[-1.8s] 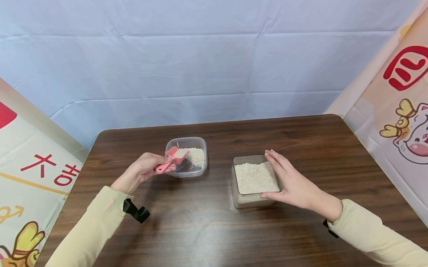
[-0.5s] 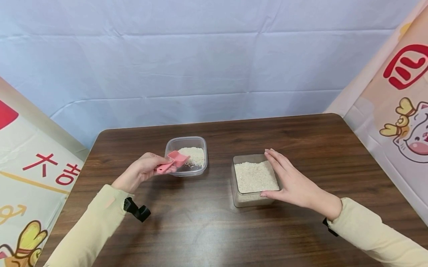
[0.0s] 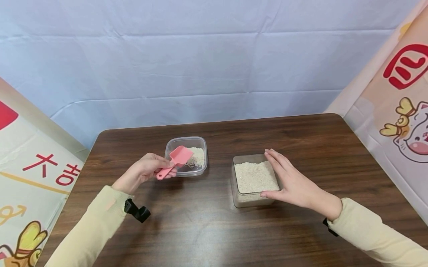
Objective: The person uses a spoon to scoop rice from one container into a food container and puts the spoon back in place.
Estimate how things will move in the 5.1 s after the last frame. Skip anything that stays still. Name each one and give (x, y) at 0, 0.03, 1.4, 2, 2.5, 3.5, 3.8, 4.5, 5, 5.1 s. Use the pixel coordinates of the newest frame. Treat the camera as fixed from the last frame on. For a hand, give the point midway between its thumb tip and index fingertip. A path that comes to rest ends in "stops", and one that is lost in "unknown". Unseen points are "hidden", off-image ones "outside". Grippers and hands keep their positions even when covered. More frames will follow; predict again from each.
pink plastic scoop: (179, 158) (179, 157) (182, 154) (185, 153) (190, 152) (200, 150) (203, 149) (213, 150) (219, 151) (220, 152)
left hand: (179, 166) (179, 166) (180, 162) (182, 160) (186, 161) (196, 160) (199, 159) (208, 158) (212, 160) (213, 161)

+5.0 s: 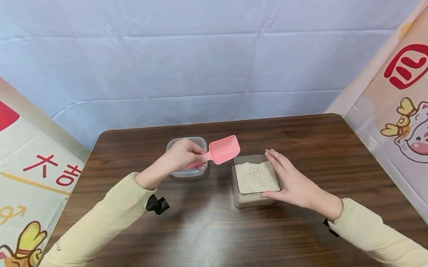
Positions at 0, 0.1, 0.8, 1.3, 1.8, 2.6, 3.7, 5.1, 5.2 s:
pink plastic scoop: (219, 151) (221, 152) (226, 156) (229, 158) (232, 159) (236, 162) (242, 165) (246, 174) (246, 174)
left hand: (212, 160) (213, 161) (219, 162) (221, 163) (225, 163) (229, 164) (234, 163) (244, 166) (244, 167)

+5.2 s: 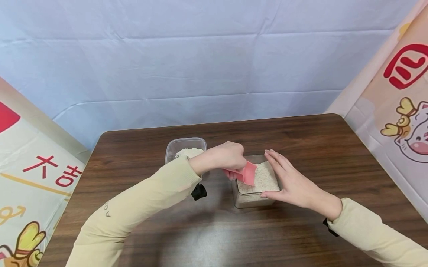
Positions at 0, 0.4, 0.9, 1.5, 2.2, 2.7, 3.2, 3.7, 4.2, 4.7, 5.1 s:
pink plastic scoop: (245, 174) (245, 175) (245, 178) (247, 179) (249, 179) (251, 179) (251, 177) stops
left hand: (243, 167) (242, 170) (244, 179) (247, 183) (250, 183) (253, 181) (255, 181) (254, 181) (255, 181) (258, 181) (258, 182)

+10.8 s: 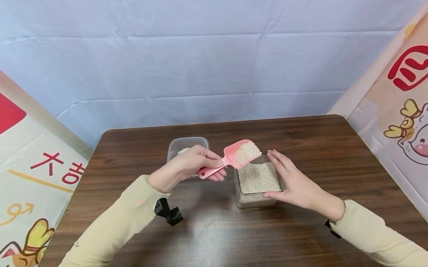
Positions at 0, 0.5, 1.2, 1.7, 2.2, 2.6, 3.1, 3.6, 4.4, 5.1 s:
pink plastic scoop: (235, 156) (227, 152) (212, 149) (202, 148) (196, 148) (191, 149) (183, 149) (179, 150) (175, 151) (176, 153)
left hand: (230, 166) (222, 163) (208, 160) (198, 159) (192, 160) (188, 160) (182, 159) (178, 160) stops

